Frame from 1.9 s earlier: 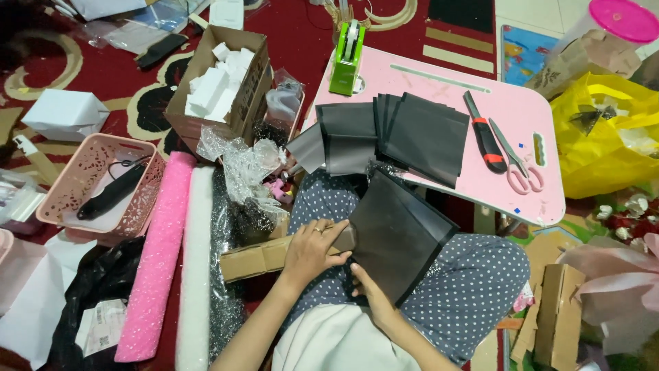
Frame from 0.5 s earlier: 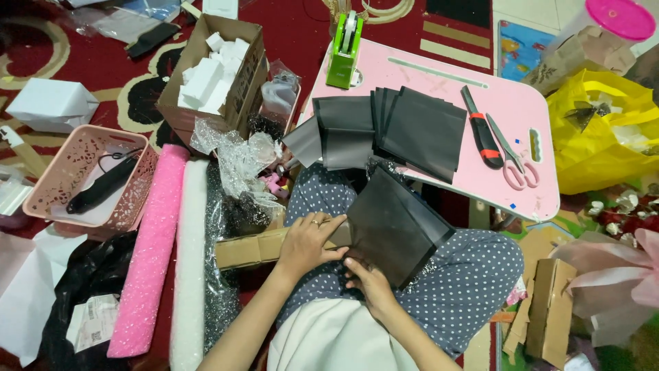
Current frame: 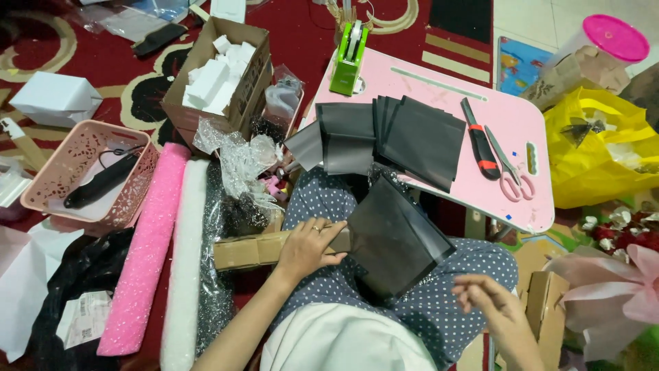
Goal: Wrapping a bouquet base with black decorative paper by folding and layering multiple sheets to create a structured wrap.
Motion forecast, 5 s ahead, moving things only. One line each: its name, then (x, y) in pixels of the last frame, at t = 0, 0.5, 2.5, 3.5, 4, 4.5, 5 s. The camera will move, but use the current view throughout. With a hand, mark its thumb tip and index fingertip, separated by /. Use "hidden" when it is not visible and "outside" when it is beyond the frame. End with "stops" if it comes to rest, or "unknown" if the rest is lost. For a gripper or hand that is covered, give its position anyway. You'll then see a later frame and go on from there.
cardboard bouquet base with flower sticks: (266, 249) (266, 251) hidden (292, 237) (283, 239) stops
folded black wrapping sheet: (396, 237) (397, 243) (401, 220) (418, 238) (405, 224) (409, 216) (411, 217)
green tape dispenser: (349, 60) (349, 60) (466, 99) (499, 148) (490, 163) (482, 150) (482, 150)
left hand: (345, 256)/(342, 222) (345, 258)/(342, 225) (351, 224)/(352, 218) (365, 252)/(368, 220) (359, 241)/(358, 211) (359, 235)/(357, 207) (361, 239)/(357, 205)
right hand: (472, 286)/(453, 282) (483, 236)/(481, 243) (473, 138)/(476, 140) (518, 161)/(523, 163) (518, 165)/(527, 161) (504, 181)/(508, 185) (469, 244)/(471, 248)

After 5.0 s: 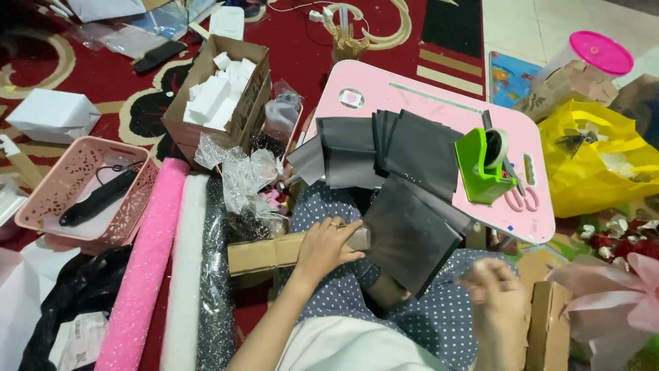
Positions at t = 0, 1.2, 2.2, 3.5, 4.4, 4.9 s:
folded black wrapping sheet: (414, 233) (414, 235) (417, 238) (406, 235) (410, 269) (408, 262)
left hand: (363, 255)/(359, 220) (360, 258)/(359, 228) (362, 249)/(362, 232) (364, 253)/(359, 222) (353, 272)/(358, 238) (353, 271)/(355, 237)
right hand: (475, 263)/(477, 266) (365, 252)/(368, 259) (365, 254)/(367, 263) (361, 250)/(352, 258) (381, 350)/(368, 339) (458, 277)/(460, 288)

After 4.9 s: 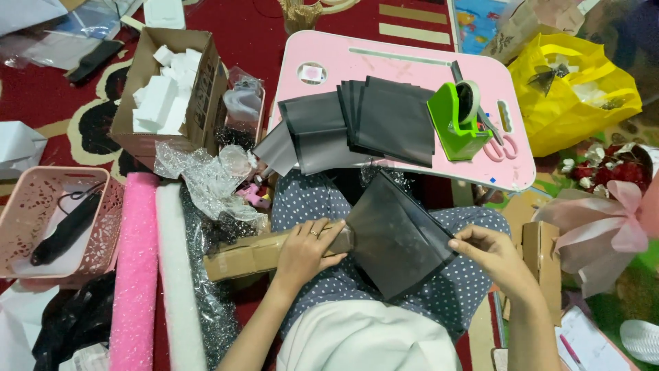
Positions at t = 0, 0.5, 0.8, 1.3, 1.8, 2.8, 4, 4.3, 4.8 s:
folded black wrapping sheet: (398, 235) (399, 238) (397, 240) (399, 241) (398, 238) (403, 252) stops
left hand: (345, 254)/(341, 221) (345, 257)/(343, 225) (343, 259)/(339, 225) (345, 257)/(342, 224) (341, 248)/(340, 225) (332, 250)/(328, 242) (343, 249)/(329, 241) stops
right hand: (450, 241)/(453, 251) (482, 170)/(485, 171) (476, 120)/(480, 118) (491, 141)/(499, 142) (469, 133)/(473, 130) (340, 230)/(341, 233) (351, 217)/(344, 217) (350, 215)/(337, 206) (348, 215)/(331, 198)

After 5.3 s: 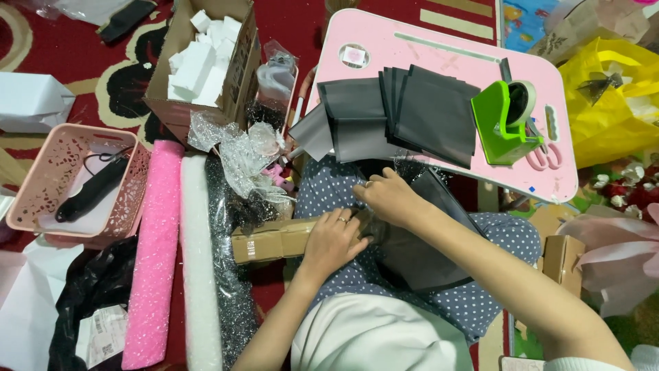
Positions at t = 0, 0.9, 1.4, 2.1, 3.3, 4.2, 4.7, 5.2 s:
cardboard bouquet base with flower sticks: (288, 239) (292, 237) (294, 234) (291, 233) (285, 235) (295, 221) (307, 231) (302, 230)
folded black wrapping sheet: (426, 253) (429, 248) (435, 239) (427, 227) (429, 231) (429, 267) (422, 279) (424, 280)
left hand: (370, 239)/(356, 227) (369, 246)/(359, 228) (371, 242)/(365, 225) (370, 229)/(372, 211) (366, 239)/(354, 211) (366, 251)/(365, 201) (377, 255)/(371, 213) (378, 257)/(369, 210)
right hand: (375, 201)/(360, 192) (367, 213)/(353, 198) (363, 200)/(357, 191) (476, 226)/(473, 232) (498, 242)/(498, 245) (523, 231)/(516, 236) (497, 174)/(496, 165) (396, 147)/(406, 132)

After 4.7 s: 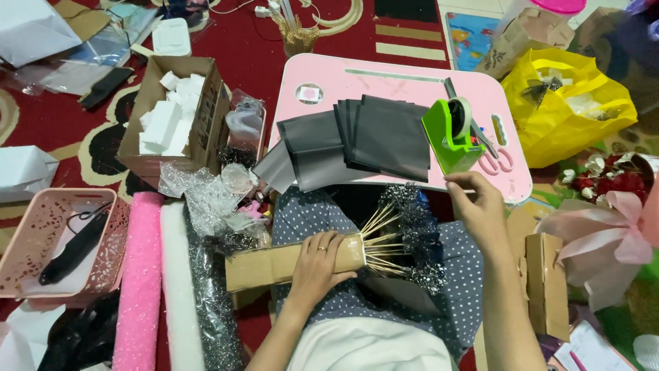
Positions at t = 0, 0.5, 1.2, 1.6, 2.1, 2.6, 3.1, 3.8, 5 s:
folded black wrapping sheet: (399, 296) (401, 297) (406, 292) (405, 293) (404, 293) (397, 294) (413, 309) (421, 304) (423, 300)
folded black wrapping sheet: (392, 136) (394, 136) (396, 113) (393, 120) (388, 116) (358, 202) (399, 237) (386, 238) (394, 236)
left hand: (355, 279)/(343, 238) (356, 280)/(341, 236) (356, 276)/(340, 233) (356, 277)/(341, 233) (349, 275)/(339, 237) (346, 275)/(333, 245) (350, 275)/(331, 226) (347, 272)/(348, 248) (350, 268)/(356, 253)
right hand: (447, 186)/(445, 178) (362, 173)/(369, 157) (400, 120)/(405, 122) (383, 134)/(387, 138) (389, 113)/(390, 107) (404, 209)/(396, 219) (458, 219)/(456, 231) (442, 220)/(434, 229) (433, 218)/(445, 186)

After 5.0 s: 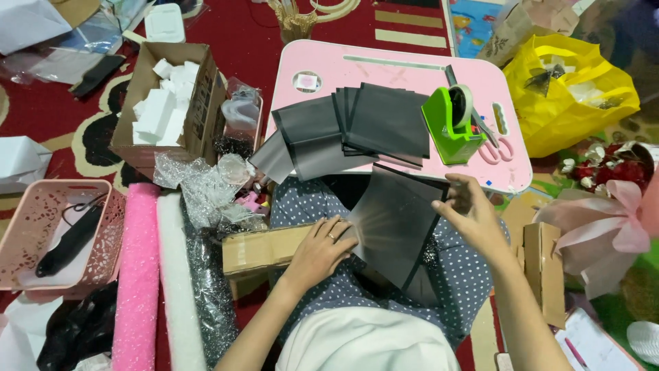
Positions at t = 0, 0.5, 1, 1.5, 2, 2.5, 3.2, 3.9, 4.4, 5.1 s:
cardboard bouquet base with flower sticks: (280, 247) (278, 251) (274, 250) (275, 251) (275, 251) (276, 252) (269, 250) stops
folded black wrapping sheet: (422, 289) (419, 289) (417, 291) (417, 291) (417, 290) (418, 292) hidden hidden (393, 288) (395, 289)
folded black wrapping sheet: (395, 225) (395, 226) (391, 225) (391, 228) (394, 229) (395, 230) (394, 214) (388, 211) (381, 213) (381, 223)
left hand: (350, 256)/(356, 242) (331, 251)/(354, 241) (335, 254)/(349, 242) (338, 254)/(350, 243) (340, 253)/(349, 246) (339, 253)/(350, 245) (339, 257)/(341, 246) (340, 257)/(343, 243) (339, 255)/(342, 242) (333, 253)/(341, 245)
right hand: (436, 207)/(449, 175) (444, 212)/(448, 191) (441, 209)/(442, 189) (441, 210)/(441, 190) (437, 210)/(437, 191) (443, 207)/(448, 185) (351, 255)/(341, 228) (351, 252)/(339, 220) (387, 249)/(368, 225) (469, 130)/(476, 122)

